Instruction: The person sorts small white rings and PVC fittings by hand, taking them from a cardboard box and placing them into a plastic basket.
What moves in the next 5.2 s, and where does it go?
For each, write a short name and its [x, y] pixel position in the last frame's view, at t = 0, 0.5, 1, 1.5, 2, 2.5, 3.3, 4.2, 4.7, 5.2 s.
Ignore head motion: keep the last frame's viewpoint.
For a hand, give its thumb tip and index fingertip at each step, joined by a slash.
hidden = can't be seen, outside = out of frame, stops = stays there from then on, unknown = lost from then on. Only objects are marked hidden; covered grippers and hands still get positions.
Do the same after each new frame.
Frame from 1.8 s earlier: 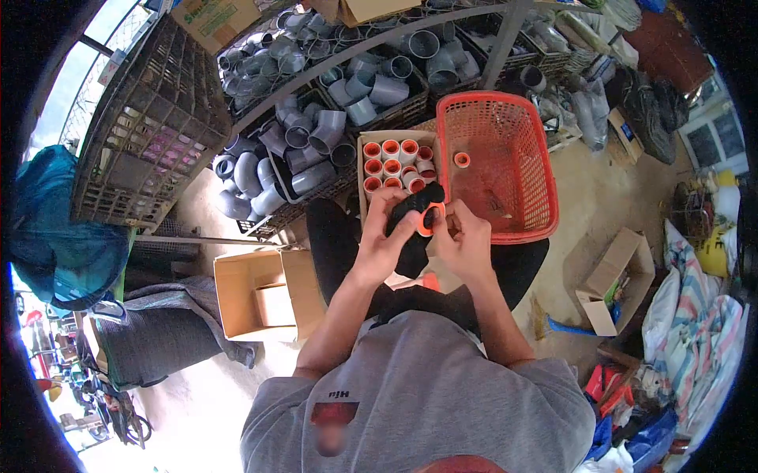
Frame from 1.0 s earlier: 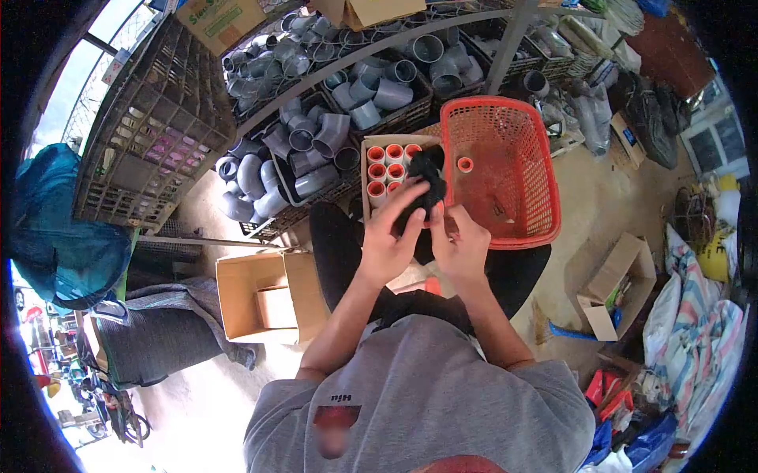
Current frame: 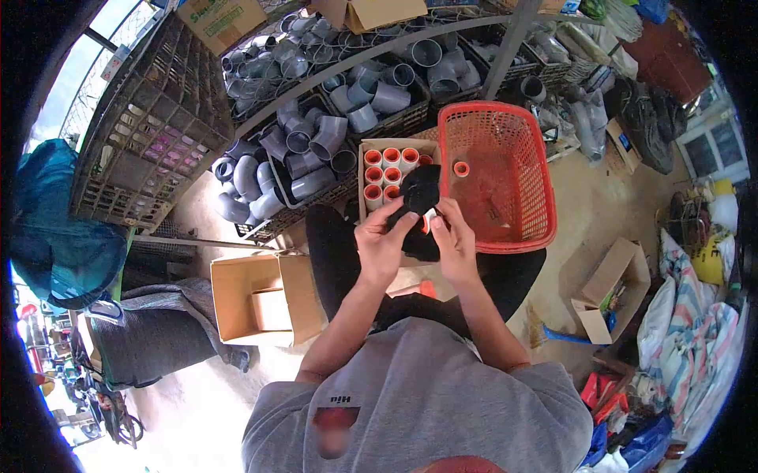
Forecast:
black cloth glove: [419, 201] [421, 211] [415, 234] [444, 257] [398, 231] [357, 235] [359, 235] [424, 217] [406, 206] [408, 209]
white ring with orange insert: [431, 220] [421, 241] [417, 243] [400, 284] [415, 238] [471, 175] [464, 157] stops
white ring with orange insert: [425, 161] [425, 161] [425, 161] [425, 161] [425, 161] [425, 161] [412, 154] [415, 189] [418, 226] [418, 226]
left hand: [412, 217]/[406, 197] [411, 231]/[411, 213] [404, 236]/[406, 227] [416, 271]/[428, 260] [396, 238]/[394, 228] [357, 249]/[352, 240] [361, 249]/[357, 241] [401, 208]/[416, 200] [407, 214]/[406, 205] [408, 221]/[408, 207]
right hand: [430, 220]/[429, 198] [435, 219]/[426, 230] [417, 246]/[424, 252] [423, 261]/[419, 272] [423, 239]/[420, 245] [471, 180]/[470, 178] [412, 160]/[413, 156] [418, 243]/[414, 229] [414, 237]/[422, 215] [426, 230]/[425, 223]

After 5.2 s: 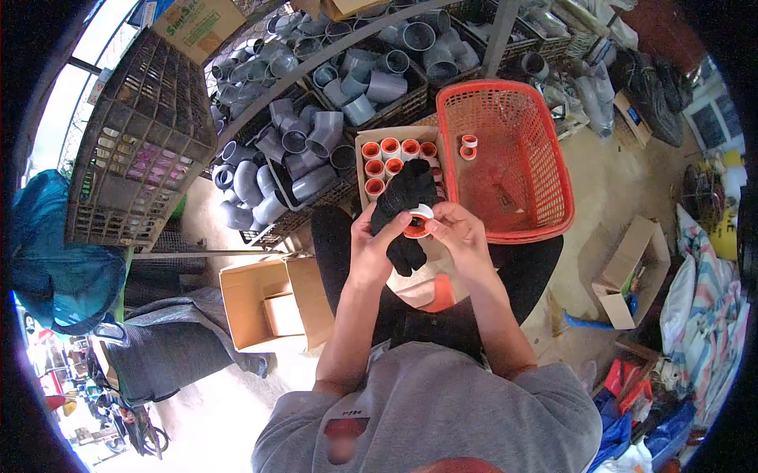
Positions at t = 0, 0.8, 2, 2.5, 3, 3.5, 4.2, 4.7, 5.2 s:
black cloth glove: [406, 203] [442, 229] [435, 239] [422, 240] [383, 224] [414, 211] [415, 255] [412, 251] [427, 247]
white ring with orange insert: [418, 221] hidden [415, 263] [425, 230] [427, 209] hidden hidden hidden hidden
left hand: [406, 217]/[406, 201] [421, 232]/[431, 226] [403, 243]/[426, 239] [400, 240]/[418, 227] [371, 244]/[380, 222] [397, 209]/[409, 189] [399, 219]/[413, 234] [402, 227]/[409, 224] [413, 256]/[410, 239]
right hand: [428, 225]/[428, 217] [421, 241]/[421, 225] [432, 280]/[424, 267] [429, 250]/[426, 236] [437, 227]/[423, 214] [421, 257]/[417, 266] [419, 270]/[418, 281] [440, 250]/[411, 243] [425, 266]/[424, 251]

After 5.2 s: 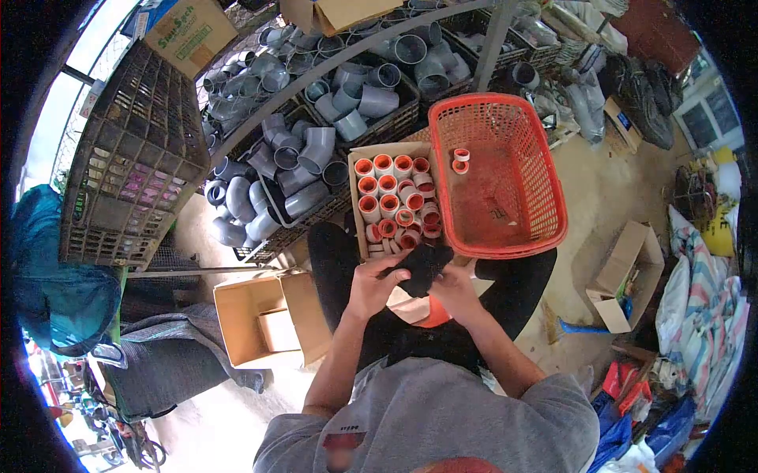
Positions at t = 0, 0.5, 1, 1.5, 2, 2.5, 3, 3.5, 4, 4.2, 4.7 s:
black cloth glove: [423, 266] [421, 257] [338, 238] [332, 238] [332, 241] [354, 226] [393, 252] [405, 260] [408, 264] [396, 252] [402, 266]
white ring with orange insert: hidden hidden [452, 200] [459, 164] [458, 171] stops
white ring with orange insert: [403, 163] [403, 163] [403, 163] [403, 163] [398, 161] [391, 192] [405, 239] [417, 242] [408, 240] [408, 231] [395, 249]
left hand: [409, 276]/[405, 259] [406, 263]/[405, 260] [305, 237]/[316, 228] [304, 238]/[313, 245] [307, 238]/[314, 247] [328, 233]/[336, 216] [391, 246]/[380, 225] [390, 244]/[388, 227] [381, 236]/[383, 221] [392, 238]/[382, 215] [371, 222]/[378, 225]
right hand: [421, 285]/[420, 270] [425, 270]/[423, 264] [459, 203]/[457, 208] [465, 148]/[469, 143] [390, 174]/[389, 166] [385, 204]/[392, 175] [413, 267]/[409, 219] [400, 266]/[423, 222] [409, 257]/[408, 222] [413, 247]/[420, 215] outside/[596, 452]

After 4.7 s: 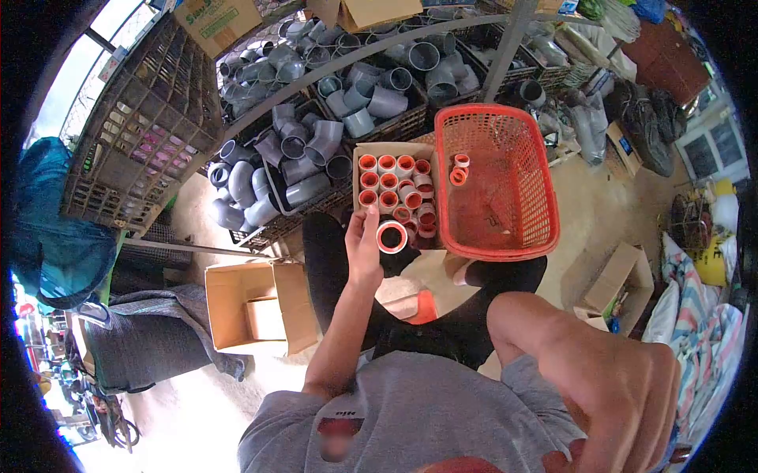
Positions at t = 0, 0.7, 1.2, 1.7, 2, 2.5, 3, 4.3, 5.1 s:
black cloth glove: [397, 254] [398, 256] [391, 254] [401, 250] [382, 227] [426, 233] [408, 225] [333, 223] [465, 254]
white ring with orange insert: [392, 238] [400, 238] [399, 242] [418, 240] [443, 229] [415, 248] hidden [457, 155] [457, 155]
left hand: [372, 209]/[378, 213] [391, 229]/[385, 218] [392, 233]/[385, 225] [404, 254]/[395, 225] [368, 236]/[364, 215] [409, 223]/[415, 216] [378, 228]/[399, 214] [325, 226]/[330, 227] [411, 194]/[409, 184]
right hand: [621, 467]/[587, 428] outside/[621, 451] outside/[631, 412] [428, 245]/[427, 233] [458, 231]/[451, 227] [407, 254]/[409, 245] [407, 255]/[410, 244] [468, 147]/[475, 146] [486, 249]/[488, 265]

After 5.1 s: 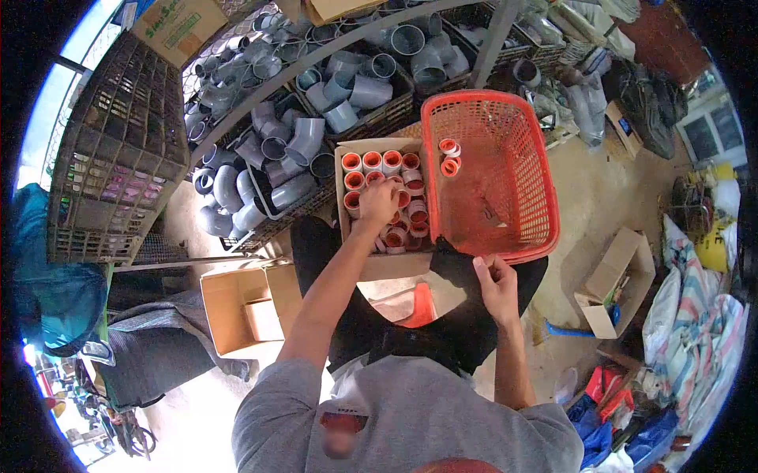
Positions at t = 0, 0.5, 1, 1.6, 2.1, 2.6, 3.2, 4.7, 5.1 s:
black cloth glove: [456, 266] [470, 277] [437, 246] [413, 284] [416, 280] [410, 308] [413, 315] [462, 173] [483, 210]
white ring with orange insert: [394, 183] [395, 188] [409, 221] [408, 264] [403, 254] [402, 276] [411, 275] [451, 147] [454, 145]
left hand: [399, 194]/[396, 184] [394, 189]/[386, 181] [400, 229]/[402, 214] [399, 277]/[407, 262] [388, 260]/[396, 238] [398, 270]/[406, 255] [401, 274]/[417, 256] [363, 246]/[363, 237] [398, 189]/[394, 184]
right hand: [478, 260]/[481, 276] [480, 291]/[487, 283] [443, 254]/[440, 234] [411, 287]/[412, 261] [405, 284]/[416, 260] [404, 312]/[409, 280] [402, 307]/[411, 281] [451, 142]/[468, 130] [498, 199]/[500, 174]

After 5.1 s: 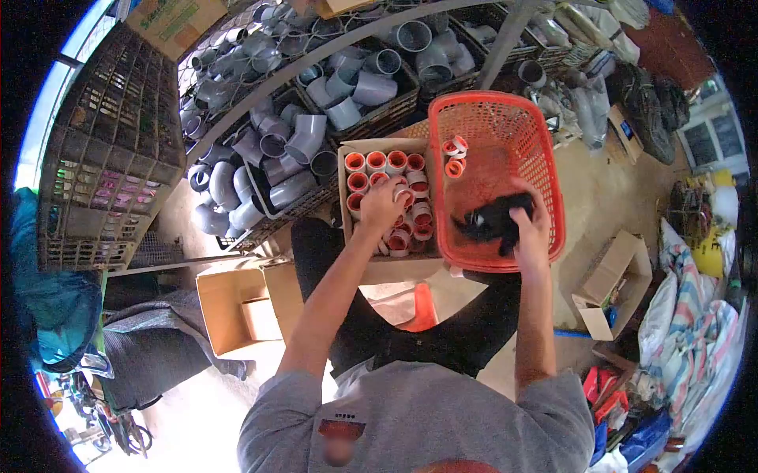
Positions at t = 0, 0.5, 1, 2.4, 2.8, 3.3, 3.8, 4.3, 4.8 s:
black cloth glove: [495, 220] [473, 282] [460, 276] [434, 272] [440, 297] [417, 297] [431, 266] [451, 269] [404, 268]
white ring with orange insert: [402, 193] [414, 195] [422, 255] [451, 227] [454, 227] [432, 259] [444, 255] [454, 251] [462, 247]
left hand: [405, 192]/[400, 187] [413, 197]/[404, 186] [413, 268]/[414, 252] [423, 294]/[420, 281] [427, 311]/[428, 291] [411, 267]/[421, 254] [449, 316]/[446, 291] [451, 322]/[456, 291] [421, 283]/[413, 267]
right hand: [511, 209]/[513, 183] [479, 254]/[478, 239] [440, 270]/[438, 257] [460, 259]/[463, 254] [471, 247]/[486, 214] [427, 302]/[457, 246] [476, 261]/[449, 227] [458, 273]/[453, 235] [495, 245]/[466, 233]

